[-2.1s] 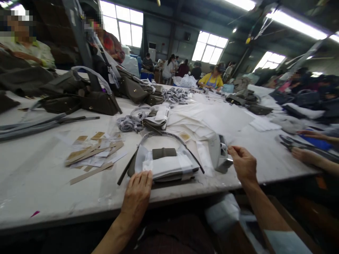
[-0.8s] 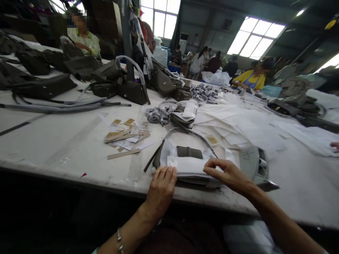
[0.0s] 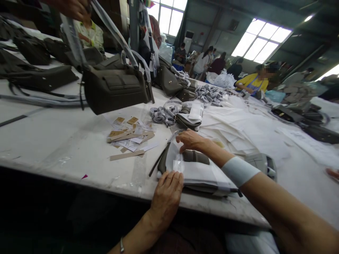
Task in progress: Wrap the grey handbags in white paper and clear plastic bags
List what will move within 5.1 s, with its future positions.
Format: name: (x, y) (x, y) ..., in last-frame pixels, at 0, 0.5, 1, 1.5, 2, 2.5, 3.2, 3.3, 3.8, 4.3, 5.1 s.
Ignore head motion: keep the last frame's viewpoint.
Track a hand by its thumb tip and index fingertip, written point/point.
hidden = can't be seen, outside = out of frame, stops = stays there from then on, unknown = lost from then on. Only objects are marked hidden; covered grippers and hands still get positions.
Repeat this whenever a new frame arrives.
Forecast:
grey handbag wrapped in white paper: (195, 171) (190, 176) (189, 185) (193, 190) (195, 200) stops
coiled grey strap: hidden (161, 123) (163, 126) (178, 137) (180, 157) (180, 161) (180, 155) stops
long tan cardboard strip: (127, 155) (127, 155) (127, 155) (127, 155) (127, 155) (127, 155) (138, 153) (135, 154) (142, 148) (174, 163) (133, 152)
pale paper band: hidden hidden hidden hidden hidden hidden hidden hidden (145, 146) (185, 157) (189, 156)
left hand: (178, 185)/(184, 175) (184, 194)/(185, 186) (163, 139)/(165, 134) (177, 132)/(174, 131) (178, 149)/(178, 147) (169, 151)/(173, 148) (136, 152)/(137, 151) (126, 157)/(130, 156) (138, 149)/(138, 152) (184, 162)/(171, 165) (179, 151)/(178, 146)
right hand: (180, 155)/(178, 145) (180, 163)/(179, 155) (179, 167)/(178, 161) (178, 168)/(178, 163) (184, 172)/(181, 163) (181, 154)/(178, 152) (181, 151)/(179, 149) (181, 151)/(179, 148) (186, 147)/(184, 144) (183, 155)/(181, 163) (196, 158)/(194, 158)

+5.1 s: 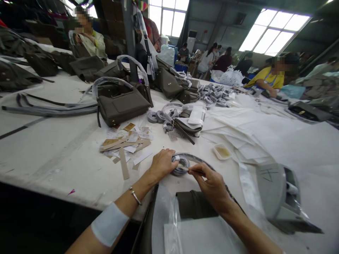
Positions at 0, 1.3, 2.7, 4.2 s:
grey handbag wrapped in white paper: (199, 222) (196, 220) (195, 225) (191, 221)
coiled grey strap: (180, 166) (180, 168) (180, 179) (177, 172)
pale paper band: (185, 169) (181, 163) stops
right hand: (193, 172)/(192, 172) (186, 163)/(182, 166) (183, 166)/(184, 166) (308, 200)/(302, 197)

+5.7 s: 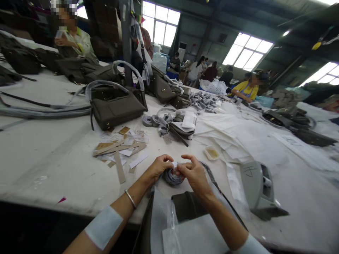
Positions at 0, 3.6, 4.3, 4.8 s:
grey handbag wrapped in white paper: (191, 224) outside stops
grey handbag wrapped in white paper, with brown tag: (183, 126) (183, 126) (181, 126) (190, 148)
coiled grey strap: (174, 176) (304, 188) stops
left hand: (173, 167)/(172, 161) (174, 154)/(174, 155) (175, 152)/(177, 154) (154, 138)/(166, 135)

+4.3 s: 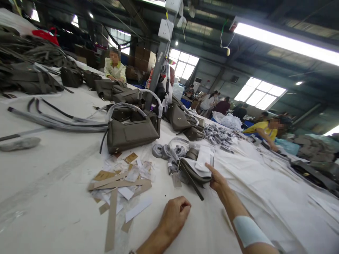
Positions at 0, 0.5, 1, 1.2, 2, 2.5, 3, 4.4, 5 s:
grey handbag wrapped in white paper, with brown tag: (198, 167) (219, 221) outside outside outside outside outside outside outside
coiled grey strap: hidden hidden (178, 168) (178, 168) (178, 168) (178, 168) (178, 168) (178, 168) (188, 229)
left hand: (188, 208)/(191, 210) (170, 189)/(182, 182) (170, 191)/(168, 177) outside/(204, 243) outside outside outside/(186, 247) (182, 192)/(179, 189) (133, 180)/(135, 181)
right hand: (204, 164)/(202, 165) (240, 221)/(228, 212) unknown

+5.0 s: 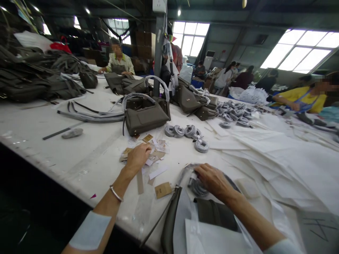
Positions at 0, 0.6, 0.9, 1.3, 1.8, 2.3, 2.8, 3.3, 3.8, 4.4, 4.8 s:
grey handbag wrapped in white paper, with brown tag: (209, 227) (209, 227) (209, 227) (209, 227) (209, 227) (209, 227) (209, 227) (211, 235) stops
coiled grey strap: (198, 186) (197, 179) (199, 180) (199, 181) (198, 181) (200, 181) (198, 176) (196, 174) (199, 178) stops
short tan paper band: hidden hidden hidden (186, 172) (204, 176) (209, 179) (205, 174) (198, 177) hidden hidden hidden
left hand: (150, 152)/(151, 153) (155, 175)/(155, 171) unknown
right hand: (199, 176)/(194, 174) (201, 171)/(202, 170) (205, 175)/(202, 172) (200, 189)/(197, 178) (209, 177)/(211, 179) (215, 177)/(221, 180) (210, 179)/(209, 175) (204, 180)/(203, 180) (203, 170)/(199, 171) (207, 172)/(200, 173) (205, 177)/(196, 170)

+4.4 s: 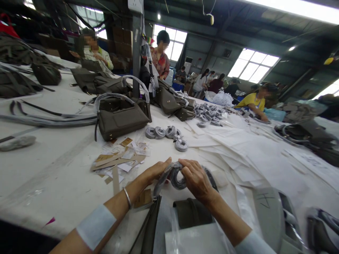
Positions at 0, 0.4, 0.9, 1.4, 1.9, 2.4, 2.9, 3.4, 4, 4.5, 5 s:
grey handbag wrapped in white paper, with brown tag: (191, 228) (191, 229) (191, 232) (190, 232) (190, 232) (190, 232) (190, 231) (191, 233) (191, 237) (193, 240) (197, 241)
coiled grey strap: (179, 177) (178, 179) (179, 184) (176, 183) (175, 184) (172, 182) (174, 181) (174, 182) (174, 184) (175, 183) (179, 184)
left hand: (174, 157)/(173, 173) (181, 163)/(177, 166) (182, 168)/(179, 172) (183, 177)/(179, 175) (178, 180)/(177, 176) (174, 176)/(173, 173) (172, 177)/(176, 173) (179, 178)/(176, 173) (176, 178)/(176, 173) (176, 177)/(175, 175) (181, 178)/(177, 174)
right hand: (185, 170)/(179, 172) (183, 175)/(175, 170) (181, 173)/(179, 174) (180, 185)/(184, 178) (178, 183)/(180, 177) (176, 178)/(174, 175) (178, 175)/(177, 172) (177, 177)/(178, 174) (179, 178)/(178, 178) (215, 194)/(210, 183) outside

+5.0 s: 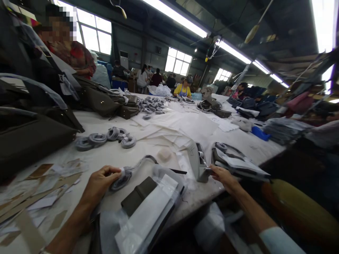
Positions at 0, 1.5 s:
grey handbag wrapped in white paper, with brown tag: (144, 212) (136, 217)
short tan paper band: (122, 171) (114, 180)
left hand: (123, 173)/(121, 172) (112, 184)/(115, 185)
right hand: (210, 166)/(208, 169) (114, 179)/(123, 169)

